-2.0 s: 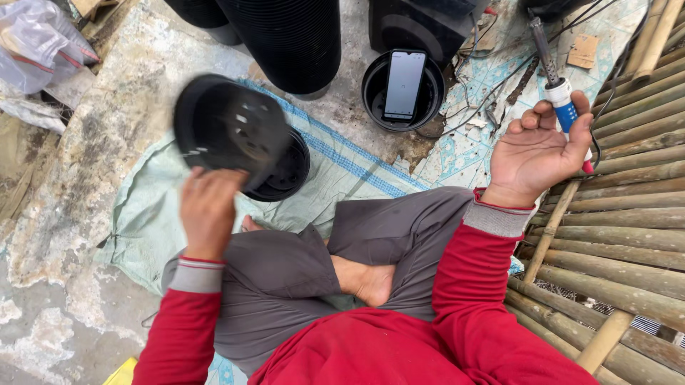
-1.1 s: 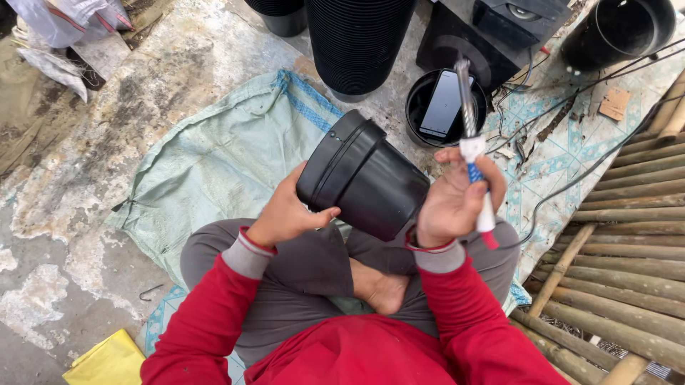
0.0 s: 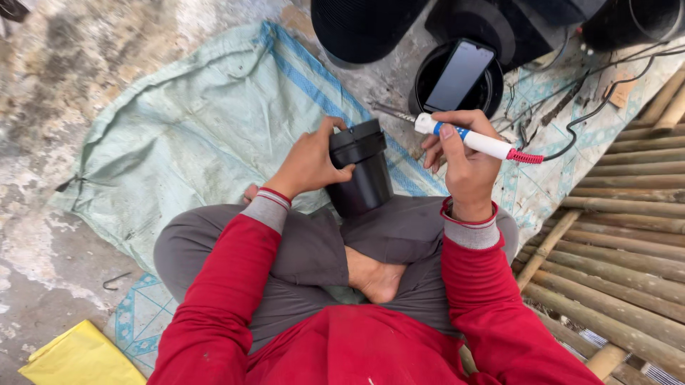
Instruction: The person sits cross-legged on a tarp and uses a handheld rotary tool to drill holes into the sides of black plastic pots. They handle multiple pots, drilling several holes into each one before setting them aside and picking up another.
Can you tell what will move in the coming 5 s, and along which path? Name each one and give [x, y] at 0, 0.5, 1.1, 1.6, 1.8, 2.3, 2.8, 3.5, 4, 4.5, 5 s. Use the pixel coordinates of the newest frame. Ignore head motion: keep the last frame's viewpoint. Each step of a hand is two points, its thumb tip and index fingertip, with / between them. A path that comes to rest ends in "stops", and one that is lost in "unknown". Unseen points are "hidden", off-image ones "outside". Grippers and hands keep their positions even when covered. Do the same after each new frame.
white and blue soldering iron: [452, 132] [449, 139] [435, 161] [426, 160] [425, 160] [418, 158] [409, 158] [404, 161] [443, 170] [426, 124] [447, 133]
black plastic pot: [354, 134] [350, 129] [354, 137] [356, 135] [356, 134] [355, 138] [354, 139] [355, 139] [353, 136] [372, 130] [363, 155]
black plastic pot: [360, 174] [357, 170] [358, 177] [359, 177] [359, 176] [358, 179] [358, 180] [358, 181] [358, 179] [370, 197] [363, 198]
left hand: [351, 169]/[343, 126] [352, 163]/[340, 122] [353, 171]/[346, 130] [354, 170]/[346, 128] [354, 170]/[346, 128] [355, 173]/[347, 131] [354, 174]/[345, 134] [351, 174]/[344, 133] [352, 173]/[341, 132] [317, 188]/[316, 122] [358, 195]/[355, 153]
right hand: [446, 124]/[440, 118] [436, 139]/[441, 126] [416, 153]/[425, 152] [407, 153]/[416, 152] [407, 153]/[416, 153] [398, 156]/[405, 154] [388, 155]/[398, 155] [381, 158]/[392, 157] [418, 160]/[426, 159] [437, 110]/[416, 114] [432, 121]/[431, 122]

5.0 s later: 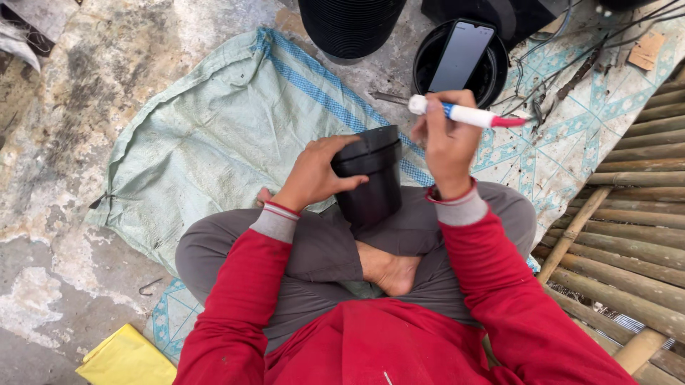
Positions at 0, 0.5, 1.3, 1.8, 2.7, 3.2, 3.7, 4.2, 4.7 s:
white and blue soldering iron: [447, 110] [426, 145] [416, 142] [410, 137] [400, 145] [473, 138] [414, 115] [440, 118] [429, 146]
black plastic pot: [366, 141] [351, 127] [352, 131] [354, 132] [355, 134] [346, 134] [363, 133] [369, 143] [349, 129]
black plastic pot: [368, 184] [360, 168] [361, 171] [362, 173] [361, 175] [354, 172] [361, 195] [369, 183] [356, 170]
left hand: [364, 181]/[358, 139] [356, 162]/[345, 120] [360, 166]/[350, 123] [360, 168]/[352, 124] [360, 170]/[351, 127] [349, 169]/[340, 131] [310, 187]/[311, 118] [362, 187]/[363, 143] [348, 165]/[341, 123]
right hand: [431, 99]/[430, 100] [408, 136]/[412, 141] [398, 137]/[405, 141] [388, 136]/[400, 141] [380, 144]/[390, 145] [452, 123]/[452, 125] [425, 103]/[409, 108] [424, 108]/[423, 109] [412, 139]/[414, 141]

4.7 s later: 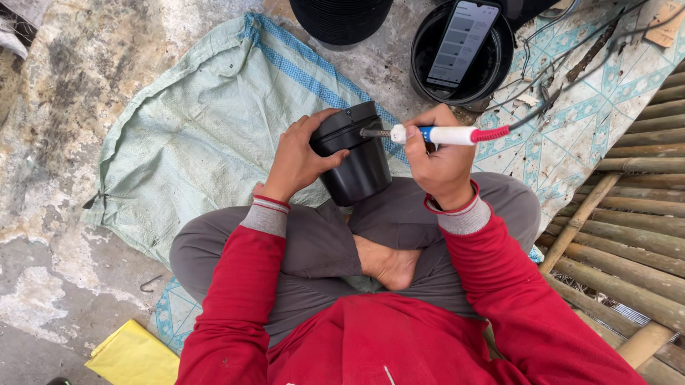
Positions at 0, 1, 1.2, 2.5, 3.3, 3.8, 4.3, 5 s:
white and blue soldering iron: [428, 134] [417, 130] [413, 131] [397, 136] [644, 116] stops
black plastic pot: [345, 118] [347, 121] [347, 121] [345, 121] [92, 141] [87, 145] [114, 88] [199, 93]
black plastic pot: [353, 160] [352, 163] [352, 163] [351, 166] [156, 146] [117, 153] stops
left hand: [344, 156]/[336, 111] [346, 158]/[338, 115] [345, 159]/[337, 116] [350, 156]/[336, 110] [153, 151]/[141, 155] [145, 156]/[138, 153] [182, 134]/[182, 113] [248, 124]/[249, 101]
right hand: [409, 127]/[412, 129] [395, 126]/[403, 131] [389, 127]/[399, 134] [376, 133]/[383, 135] [681, 109]/[661, 102] [676, 111]/[659, 104] outside/[669, 107] [684, 113]/[666, 105]

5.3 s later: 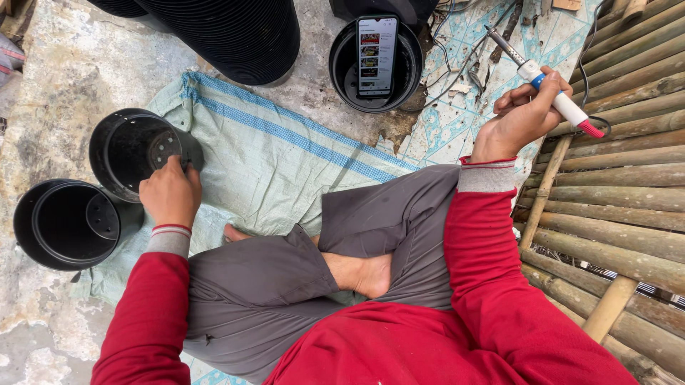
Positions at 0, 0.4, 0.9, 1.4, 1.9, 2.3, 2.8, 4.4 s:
white and blue soldering iron: [541, 81] [541, 82] [544, 83] [539, 83] [543, 77] [542, 81] [538, 88] [509, 90]
black plastic pot: [74, 222] [74, 222] [74, 222] [74, 222] [74, 222] [74, 222] [74, 222] [33, 237]
left hand: [195, 152]/[183, 156] [196, 146]/[184, 154] [219, 156]/[175, 134] [406, 89]/[387, 32] [416, 75]/[387, 28] [219, 168]/[198, 150] [132, 250]/[69, 239] [87, 221]/[57, 216]
right hand: [574, 68]/[558, 63] [572, 66]/[555, 61] [574, 71]/[556, 66] [571, 61]/[551, 60] [575, 58]/[558, 55] [568, 71]/[551, 66] [565, 71]/[552, 68] [544, 59]/[523, 57]

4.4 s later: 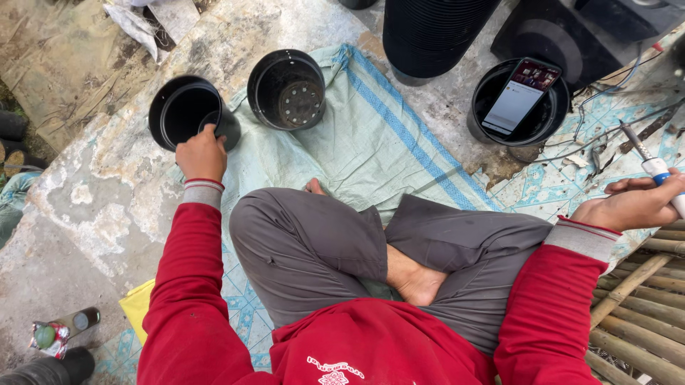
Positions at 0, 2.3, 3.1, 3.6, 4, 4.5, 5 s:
white and blue soldering iron: [661, 178] outside outside [648, 204] [571, 164] [502, 177] [500, 177]
black plastic pot: [287, 90] hidden hidden [456, 137] [415, 146] [418, 152] [418, 153]
black plastic pot: [193, 113] [206, 118] stops
black plastic pot: hidden hidden hidden [525, 194] [428, 184] [422, 180] [421, 179]
right hand: outside outside outside [667, 220]/[672, 189] [570, 159]/[562, 150] [494, 168]/[491, 167] [492, 167]/[489, 166]

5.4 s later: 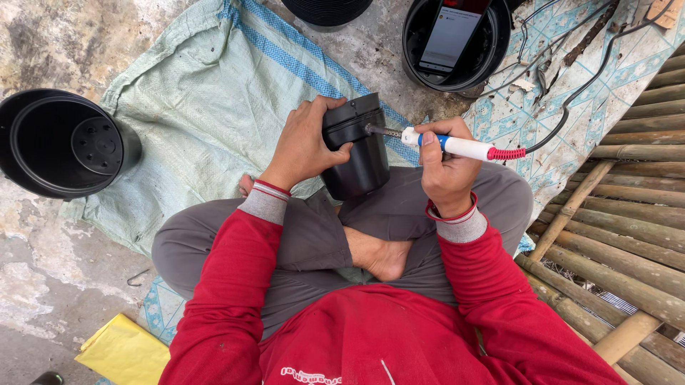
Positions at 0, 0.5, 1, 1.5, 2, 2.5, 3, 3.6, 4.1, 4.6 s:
white and blue soldering iron: [437, 141] [434, 135] [426, 131] [420, 132] [414, 136] [483, 132] [433, 96] [452, 111] [442, 144] [436, 143]
black plastic pot: [351, 109] [352, 112] [352, 111] [352, 111] [352, 111] [351, 111] [370, 109] [362, 121] [352, 107] [352, 107]
black plastic pot: [355, 154] [357, 156] [356, 156] [356, 157] [357, 157] [357, 157] [371, 177] [362, 167] [357, 151] [357, 152]
right hand: [427, 133]/[424, 132] [421, 128]/[418, 130] [407, 124]/[406, 127] [402, 125]/[401, 128] [397, 129]/[397, 131] [472, 118]/[463, 116] [452, 79]/[426, 79] [441, 102]/[435, 99] [431, 134]/[428, 133] [423, 133]/[421, 132]

